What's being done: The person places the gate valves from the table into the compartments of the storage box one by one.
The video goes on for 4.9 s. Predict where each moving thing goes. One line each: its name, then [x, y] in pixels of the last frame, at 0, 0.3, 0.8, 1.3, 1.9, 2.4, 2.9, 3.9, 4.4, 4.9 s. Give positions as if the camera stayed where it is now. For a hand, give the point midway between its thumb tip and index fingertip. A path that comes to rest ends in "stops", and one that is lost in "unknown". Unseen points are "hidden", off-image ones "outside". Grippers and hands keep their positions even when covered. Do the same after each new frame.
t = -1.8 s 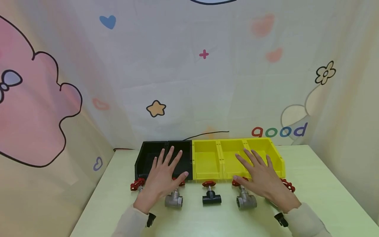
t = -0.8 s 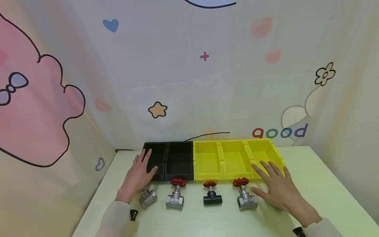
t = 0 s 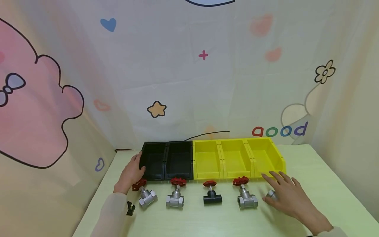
silver gate valve with red handwheel: [278, 193] [278, 193] [278, 193] [278, 193] [280, 192] [280, 193] [280, 193] [283, 175] [280, 165] [274, 157]
right hand: [259, 183] [261, 186] [265, 191] [266, 194] [267, 192] [269, 192] [270, 193] [273, 178] [271, 169] [268, 161]

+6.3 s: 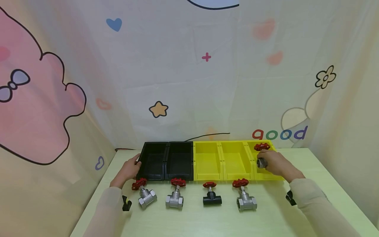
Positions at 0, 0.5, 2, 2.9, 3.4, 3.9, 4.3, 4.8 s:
right hand: [257, 160] [255, 162] [255, 161] [257, 155] [256, 156] [252, 158] [250, 166] [246, 177]

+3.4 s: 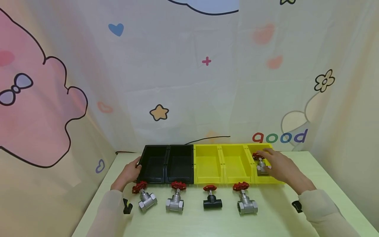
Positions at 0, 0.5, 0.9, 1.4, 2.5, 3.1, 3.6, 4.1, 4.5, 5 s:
right hand: [256, 159] [253, 161] [250, 169] [246, 180] [239, 199] [239, 201] [238, 203] [239, 203] [239, 203] [240, 198]

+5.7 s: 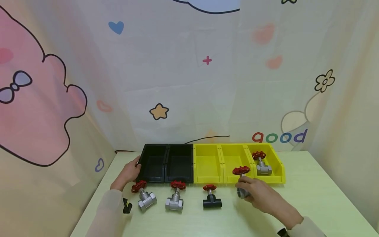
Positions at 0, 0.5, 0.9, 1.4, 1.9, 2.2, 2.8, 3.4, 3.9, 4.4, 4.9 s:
silver gate valve with red handwheel: [243, 184] [242, 176] [242, 169] [240, 162] [237, 155] [237, 155] [235, 157] [236, 161] [234, 163] stops
right hand: [238, 188] [238, 182] [238, 176] [235, 168] [233, 162] [232, 161] [229, 161] [229, 163] stops

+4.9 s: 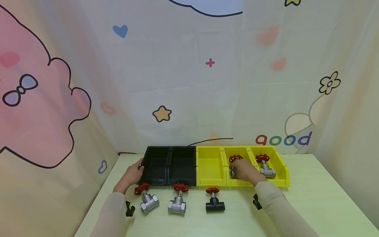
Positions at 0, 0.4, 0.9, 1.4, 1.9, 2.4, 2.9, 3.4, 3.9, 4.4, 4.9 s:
right hand: [232, 168] [231, 166] [230, 161] [230, 161] [227, 164] [222, 172] [217, 180] [213, 189] [210, 196] [210, 200] [210, 203]

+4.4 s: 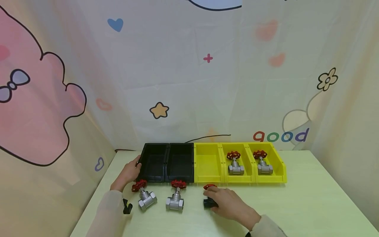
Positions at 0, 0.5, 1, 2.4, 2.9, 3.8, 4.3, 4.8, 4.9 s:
black gate valve with red handwheel: [211, 197] [211, 197] [211, 198] [209, 186] [209, 176] [209, 160] stops
right hand: [207, 197] [208, 200] [207, 199] [205, 189] [207, 179] [206, 163] stops

